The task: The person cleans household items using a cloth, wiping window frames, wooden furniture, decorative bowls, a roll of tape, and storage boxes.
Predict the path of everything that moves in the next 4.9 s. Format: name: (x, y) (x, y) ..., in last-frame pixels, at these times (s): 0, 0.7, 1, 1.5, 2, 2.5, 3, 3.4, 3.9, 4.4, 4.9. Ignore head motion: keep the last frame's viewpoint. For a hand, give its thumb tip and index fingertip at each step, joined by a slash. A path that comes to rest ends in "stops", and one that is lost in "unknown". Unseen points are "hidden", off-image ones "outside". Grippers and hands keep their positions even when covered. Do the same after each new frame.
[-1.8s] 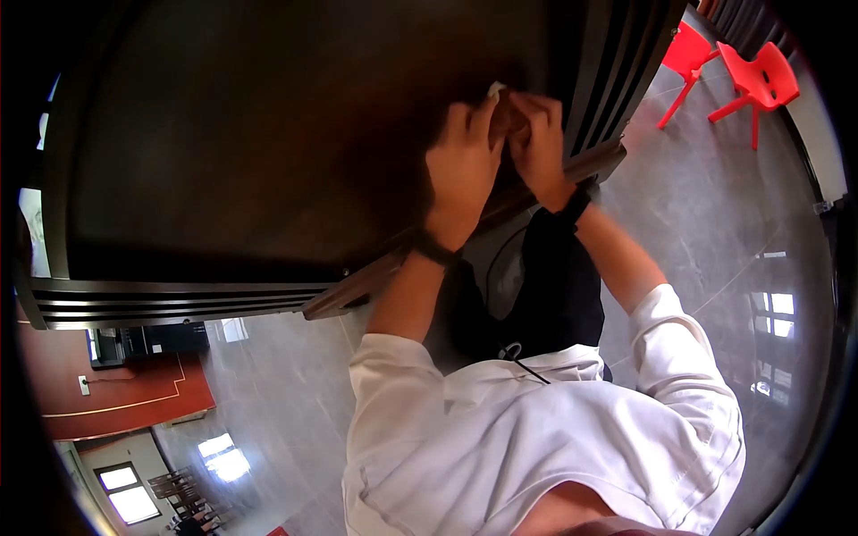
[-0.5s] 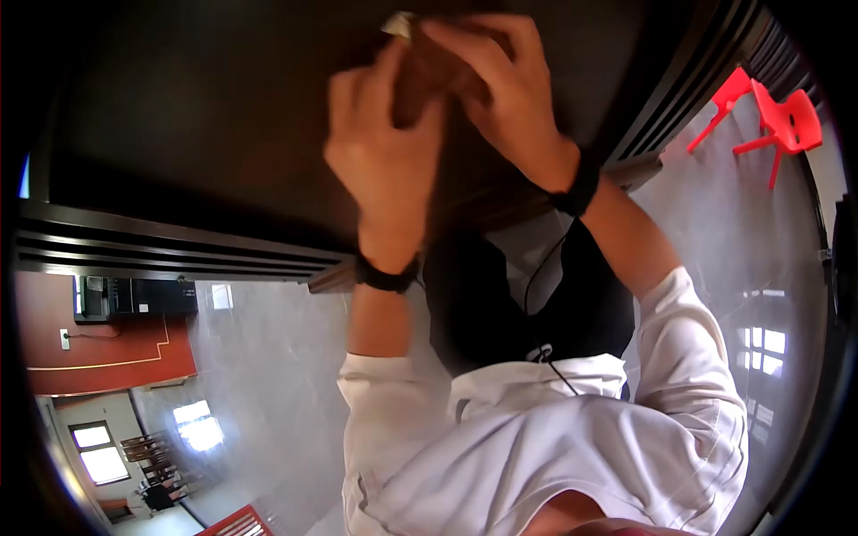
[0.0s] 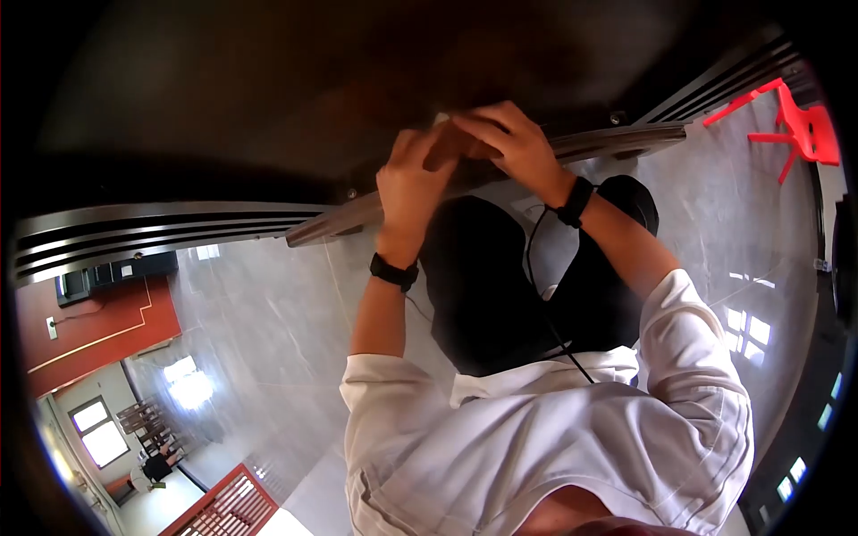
brown cloth: (453, 139) (479, 156) (474, 157) (469, 163) (439, 168) (452, 183) (296, 209) hidden hidden hidden hidden
left hand: (449, 155)/(439, 125) (480, 167)/(470, 151) (478, 168)/(465, 151) (473, 172)/(462, 153) (437, 174)/(427, 166) (448, 195)/(434, 181) (347, 313)/(232, 188) unknown
right hand: (471, 140)/(457, 117) (499, 161)/(485, 139) (491, 160)/(478, 139) (487, 163)/(474, 142) (459, 174)/(441, 151) (464, 185)/(444, 166) (402, 192)/(246, 134) unknown

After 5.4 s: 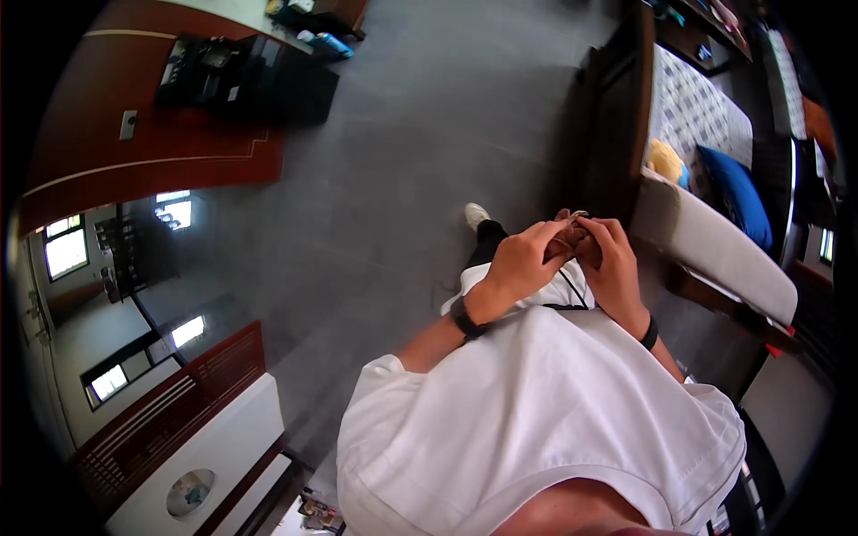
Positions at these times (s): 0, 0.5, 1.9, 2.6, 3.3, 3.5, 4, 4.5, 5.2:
brown cloth: (568, 237) (330, 99) (146, 95) (167, 43) (164, 69) (175, 68) (187, 48) (174, 73) (188, 36)
left hand: (567, 252)/(568, 221) (334, 111)/(323, 91) (147, 95)/(142, 99) (167, 42)/(163, 45) (166, 68)/(161, 74) (179, 66)/(174, 72) (187, 47)/(183, 51) (176, 70)/(171, 77) (187, 37)/(185, 38)
right hand: (583, 251)/(582, 222) (348, 106)/(329, 84) (151, 91)/(144, 92) (173, 40)/(168, 40) (168, 63)/(163, 65) (178, 62)/(176, 64) (192, 45)/(188, 45) (178, 68)/(177, 69) (193, 32)/(191, 31)

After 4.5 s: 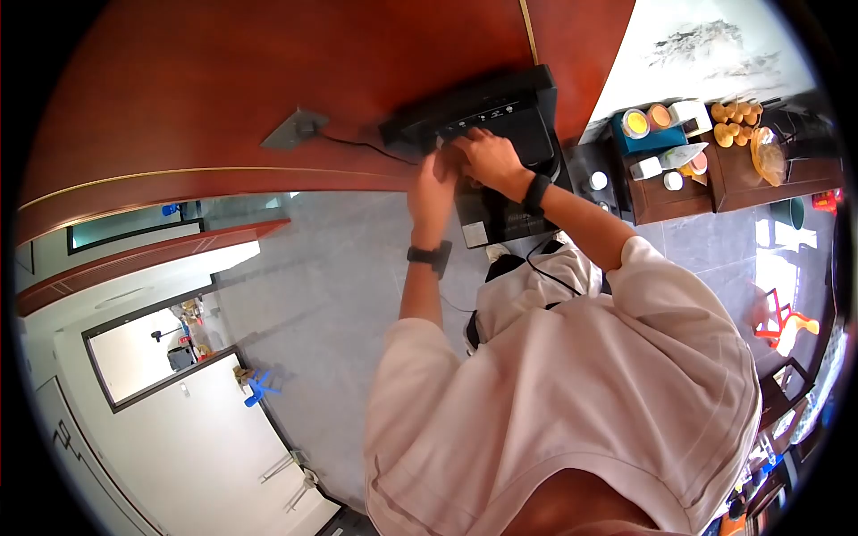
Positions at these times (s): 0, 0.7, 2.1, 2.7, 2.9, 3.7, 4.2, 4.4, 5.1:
brown cloth: (449, 158) (544, 133) (463, 209) (469, 199) (461, 221) (467, 190) (506, 216) (532, 222) (495, 227)
left hand: (456, 166)/(438, 149) (542, 140)/(538, 117) (460, 214)/(455, 202) (467, 203)/(464, 189) (460, 225)/(453, 214) (458, 186)/(457, 175) (499, 213)/(499, 207) (522, 219)/(523, 212) (492, 229)/(490, 217)
right hand: (464, 161)/(461, 148) (557, 143)/(560, 127) (472, 209)/(465, 195) (479, 204)/(475, 189) (469, 222)/(462, 208) (471, 187)/(471, 177) (511, 224)/(509, 204) (533, 231)/(534, 211) (502, 236)/(501, 216)

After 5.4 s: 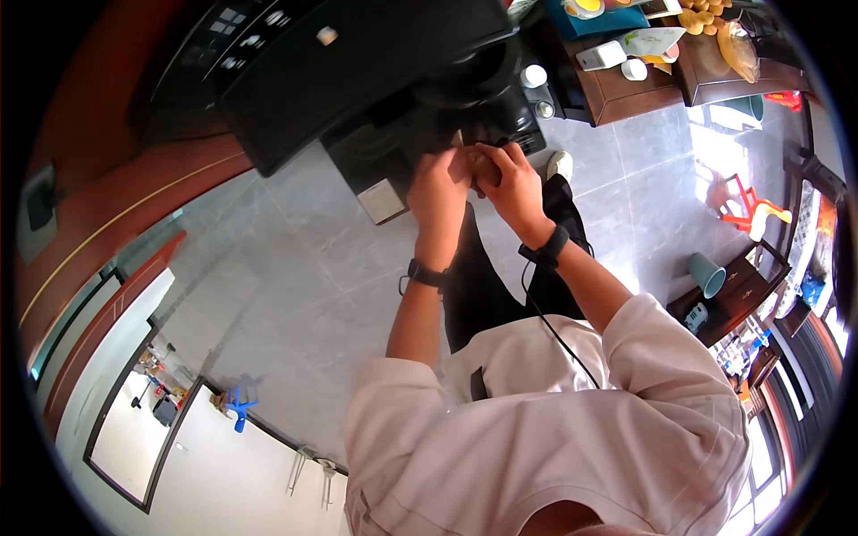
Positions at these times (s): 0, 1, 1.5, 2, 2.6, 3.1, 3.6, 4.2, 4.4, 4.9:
brown cloth: (473, 166) (629, 105) (614, 94) (642, 100) (652, 88) (615, 97) (610, 106) (624, 99) (647, 94) (645, 106)
left hand: (466, 171)/(455, 150) (623, 115)/(622, 101) (610, 101)/(605, 88) (635, 101)/(634, 88) (644, 87)/(643, 76) (611, 106)/(607, 92) (610, 116)/(601, 105) (623, 107)/(617, 92) (644, 99)/(640, 88) (644, 112)/(641, 99)
right hand: (483, 174)/(479, 146) (636, 117)/(636, 98) (622, 100)/(619, 83) (642, 109)/(643, 94) (651, 96)/(652, 81) (621, 108)/(617, 89) (619, 113)/(614, 96) (631, 107)/(628, 90) (652, 101)/(651, 84) (650, 115)/(649, 98)

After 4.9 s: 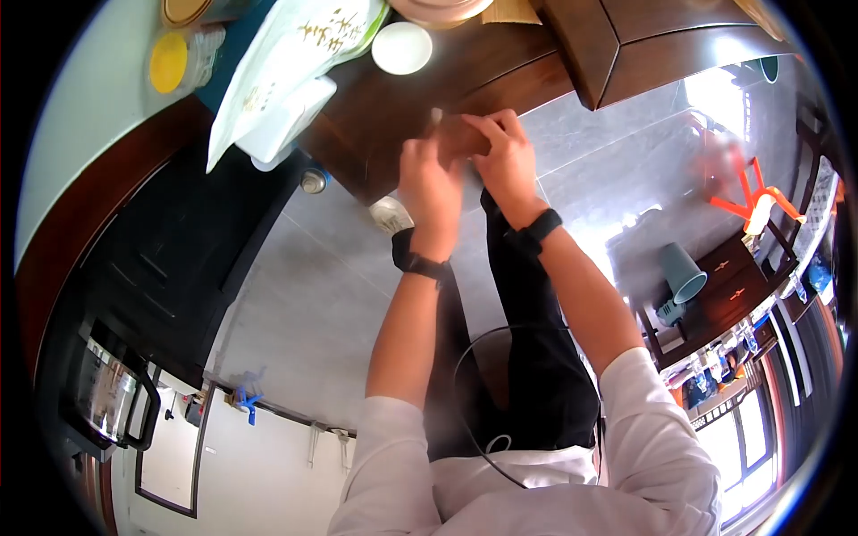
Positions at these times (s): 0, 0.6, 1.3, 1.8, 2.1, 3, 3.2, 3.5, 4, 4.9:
brown cloth: (457, 137) (530, 153) (610, 56) outside (684, 27) (672, 2) (692, 60) (704, 43) (707, 14) (679, 25)
left hand: (456, 154)/(441, 128) (514, 170)/(512, 141) (600, 74)/(584, 33) outside (676, 37)/(663, 5) (666, 18)/outside (683, 78)/(675, 43) (694, 57)/(689, 26) (700, 28)/outside (672, 36)/(663, 13)
right hand: (480, 150)/(467, 115) (542, 173)/(539, 139) (622, 81)/(615, 34) (642, 1)/outside (695, 48)/(685, 11) (685, 19)/outside (703, 79)/(695, 43) (712, 60)/(704, 26) (717, 29)/outside (693, 39)/(684, 5)

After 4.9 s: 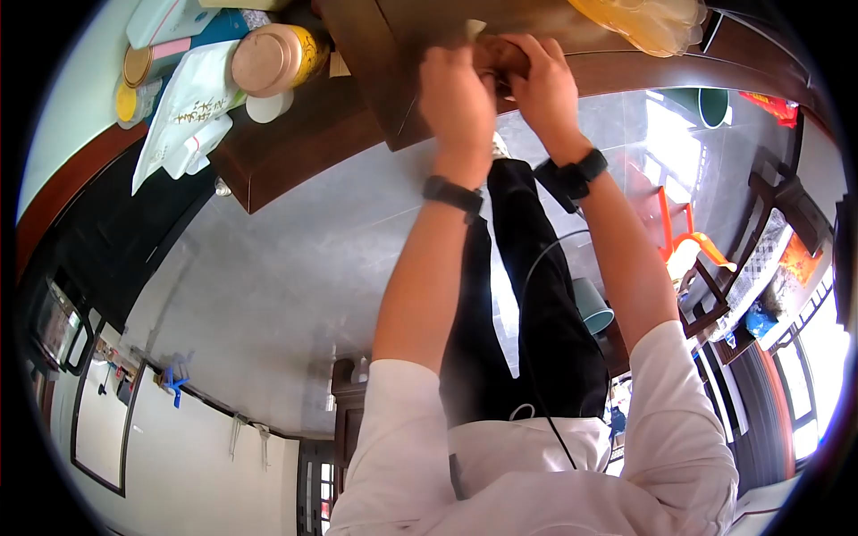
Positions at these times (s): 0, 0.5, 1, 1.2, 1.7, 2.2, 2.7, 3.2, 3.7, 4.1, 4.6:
brown cloth: (496, 60) (548, 41) (546, 30) (541, 28) (539, 33) (549, 44) (594, 57) (520, 166) (524, 210) (535, 173) (501, 207)
clear amber scalloped bowl: (643, 16) (643, 16) (643, 16) (643, 16) (643, 16) outside (550, 145) (556, 170) (564, 179) (535, 171) (521, 184)
left hand: (482, 74)/(472, 52) (525, 44)/(521, 30) (527, 30)/(523, 12) (547, 12)/outside outside outside (371, 142)/(300, 96) (473, 217)/(460, 154) (509, 237)/(498, 170) (509, 225)/(481, 171) (498, 243)/(454, 199)
right hand: (519, 72)/(508, 38) (560, 51)/(553, 21) (560, 38)/(558, 8) (559, 37)/(559, 12) (560, 40)/(568, 21) (565, 53)/(580, 32) (593, 66)/(620, 61) (537, 162)/(545, 158) (525, 204)/(536, 206) (546, 161)/(561, 159) (498, 211)/(503, 201)

